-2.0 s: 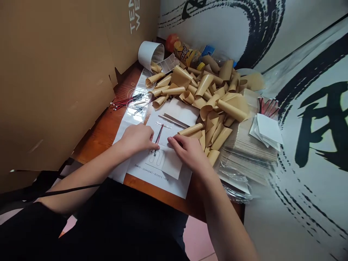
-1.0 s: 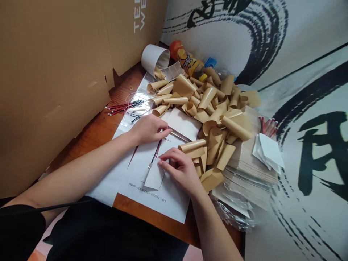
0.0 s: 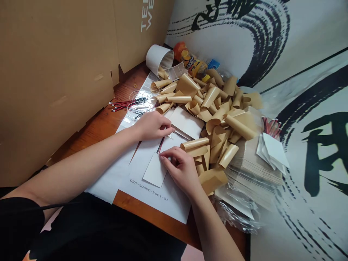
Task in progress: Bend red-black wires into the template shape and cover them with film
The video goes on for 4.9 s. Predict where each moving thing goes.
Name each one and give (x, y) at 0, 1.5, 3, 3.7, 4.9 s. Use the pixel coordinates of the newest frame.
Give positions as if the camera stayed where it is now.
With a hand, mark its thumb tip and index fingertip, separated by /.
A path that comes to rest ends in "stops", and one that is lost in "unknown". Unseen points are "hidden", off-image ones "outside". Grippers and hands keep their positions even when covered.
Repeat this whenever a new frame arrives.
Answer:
left hand: (173, 129)/(165, 134) (174, 121)/(169, 124) (158, 153)/(154, 150) (156, 151)/(161, 140) (169, 146)/(169, 138)
right hand: (163, 157)/(159, 158) (149, 165)/(150, 164) (149, 167)/(165, 162) (152, 162)/(165, 158) (161, 155)/(165, 158)

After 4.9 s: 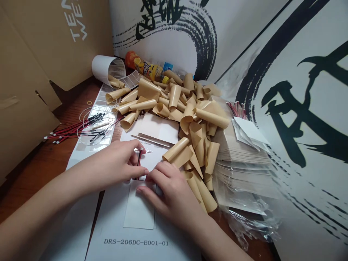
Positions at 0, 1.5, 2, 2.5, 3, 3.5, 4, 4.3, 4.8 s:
white film pad with red-black wires: (140, 205) (140, 209) (142, 207) (155, 176) (161, 167) (161, 175) (161, 179) (162, 179) (163, 175)
left hand: (146, 169)/(145, 158) (152, 192)/(142, 188) (151, 186)/(144, 187) (158, 163)/(139, 173) (168, 169)/(148, 171) (168, 176)/(152, 178) (175, 170)/(153, 179) (176, 164)/(159, 173) (148, 124)/(159, 143)
right hand: (140, 186)/(147, 187) (148, 185)/(153, 192) (150, 182)/(157, 192) (155, 166)/(149, 180) (145, 180)/(141, 182) (161, 162)/(141, 186) (148, 185)/(144, 183) (150, 180)/(145, 191) (153, 188)/(131, 190)

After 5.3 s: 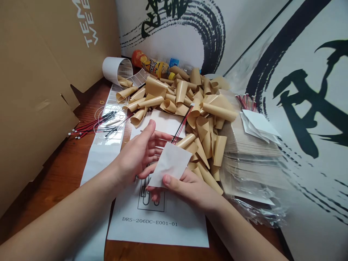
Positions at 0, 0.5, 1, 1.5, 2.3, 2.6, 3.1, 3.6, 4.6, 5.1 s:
white film pad with red-black wires: (170, 166) (166, 179) (167, 174) (191, 147) (193, 146) (192, 147) (196, 147) (195, 150) (198, 148) (199, 148)
left hand: (156, 116)/(170, 139) (142, 110)/(157, 130) (144, 111)/(158, 132) (164, 133)/(167, 144) (163, 142)/(169, 144) (159, 142)/(166, 144) (166, 138)/(164, 136) (166, 143)/(162, 135) (167, 139)/(158, 144) (163, 145)/(157, 148)
right hand: (163, 177)/(144, 179) (155, 192)/(135, 175) (156, 184)/(140, 187) (183, 149)/(167, 147) (186, 146)/(171, 146) (184, 148)/(168, 148) (189, 148)/(172, 154) (188, 153)/(171, 157) (191, 150)/(175, 158) (192, 149)/(174, 152)

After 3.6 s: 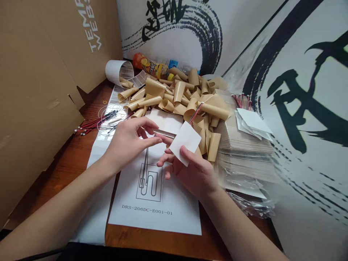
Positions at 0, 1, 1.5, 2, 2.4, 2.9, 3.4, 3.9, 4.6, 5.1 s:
white film pad with red-black wires: (185, 143) (190, 141) (193, 143) (191, 145) (179, 150) (167, 155) (163, 156) (167, 151) (172, 149) (173, 150)
left hand: (162, 138)/(159, 131) (163, 134)/(155, 139) (159, 140)/(153, 142) unknown
right hand: (179, 145)/(165, 150) (182, 143)/(169, 150) (183, 143)/(168, 145) (179, 145)/(164, 148) (168, 154)/(160, 164) (161, 156)/(166, 175) (156, 159)/(159, 172) (157, 157)/(161, 167) (157, 157)/(161, 165) (156, 160)/(158, 169)

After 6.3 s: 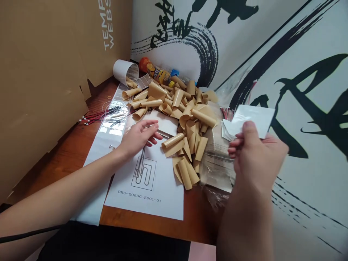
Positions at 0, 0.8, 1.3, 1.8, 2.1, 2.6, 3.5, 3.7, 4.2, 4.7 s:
white film pad with red-black wires: (252, 121) (235, 133) stops
film sheet with brown paper backing: (164, 123) (164, 123) (157, 121) (156, 121) (156, 121) (166, 143) (156, 176) stops
left hand: (160, 124)/(159, 123) (146, 122)/(151, 115) (145, 119)/(149, 112) (145, 116)/(151, 112) (146, 120)/(155, 115) (168, 135)/(164, 114) (153, 137)/(150, 141) (152, 137)/(150, 141) (145, 165)/(147, 159) (144, 165)/(146, 160)
right hand: (240, 122)/(237, 136) (220, 125)/(223, 130) (165, 132)/(159, 126) (164, 132)/(160, 134) (162, 127)/(158, 131) (174, 140)/(173, 141) (156, 166)/(159, 165) stops

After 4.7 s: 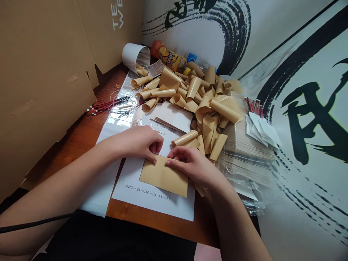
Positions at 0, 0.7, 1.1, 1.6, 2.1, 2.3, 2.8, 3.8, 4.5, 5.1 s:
film sheet with brown paper backing: (164, 175) (163, 175) (156, 173) (154, 173) (154, 173) (153, 172) (154, 170) (154, 170) (155, 170) (158, 165)
left hand: (152, 160)/(155, 154) (151, 162)/(154, 157) (148, 164)/(153, 158) (148, 165)/(151, 160) (151, 160)/(154, 152) (151, 152)/(156, 148) (155, 160)/(157, 155) (149, 153)/(152, 161) (145, 172)/(146, 173) (146, 176)/(147, 178)
right hand: (164, 162)/(168, 163) (166, 162)/(174, 161) (157, 176)/(166, 172) (152, 181)/(164, 176) (152, 180)/(166, 176) (152, 180)/(166, 176) (152, 179)/(167, 176) (152, 179)/(167, 176) (153, 179)/(166, 175) (155, 175)/(158, 178)

